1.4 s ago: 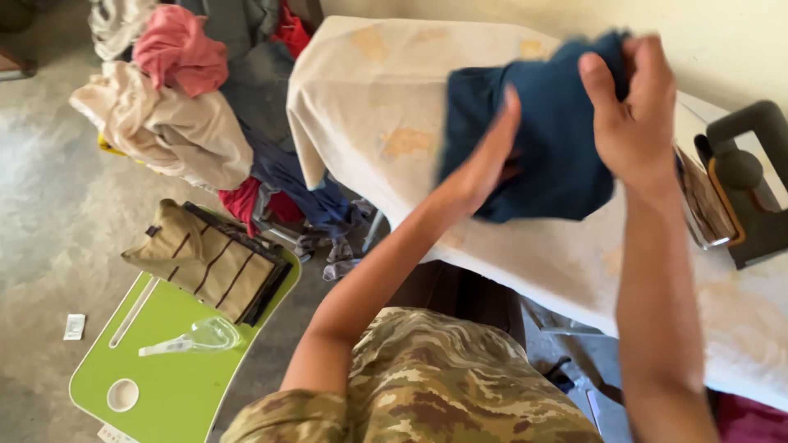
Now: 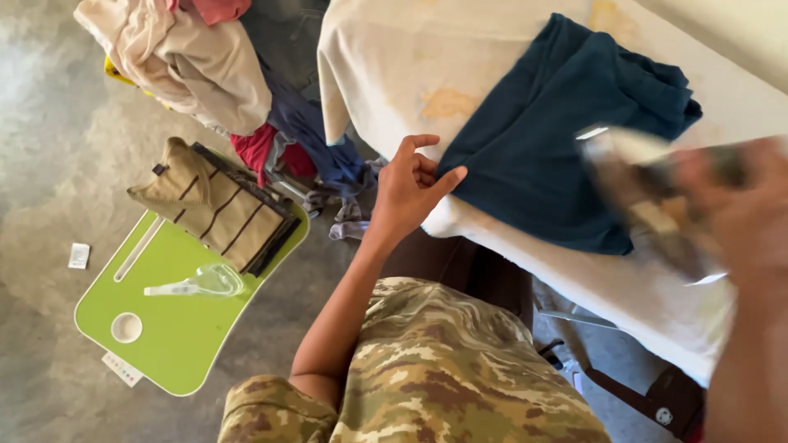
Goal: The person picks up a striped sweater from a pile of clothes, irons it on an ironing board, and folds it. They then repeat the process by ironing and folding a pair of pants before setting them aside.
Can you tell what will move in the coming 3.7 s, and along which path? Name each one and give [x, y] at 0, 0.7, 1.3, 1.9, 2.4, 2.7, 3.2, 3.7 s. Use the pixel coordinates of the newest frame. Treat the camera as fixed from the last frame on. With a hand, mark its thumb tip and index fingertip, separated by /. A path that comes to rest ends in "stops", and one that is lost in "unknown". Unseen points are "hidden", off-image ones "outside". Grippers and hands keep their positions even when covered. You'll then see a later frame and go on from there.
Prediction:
dark teal folded pants: [566, 133] [566, 133] [566, 133] [562, 134] outside outside outside [777, 353]
dark gray clothes iron: [671, 199] [594, 176] [763, 230] [779, 254] stops
left hand: [459, 173]/[435, 142] [479, 208]/[489, 177] [562, 164]/[528, 116] [593, 174]/[560, 150] outside outside [668, 385]/[654, 383] [655, 396]/[640, 382]
right hand: [655, 162]/[699, 180] [542, 107]/[601, 123] [767, 152]/outside [591, 185]/[623, 199] outside outside outside [775, 380]/[769, 387]

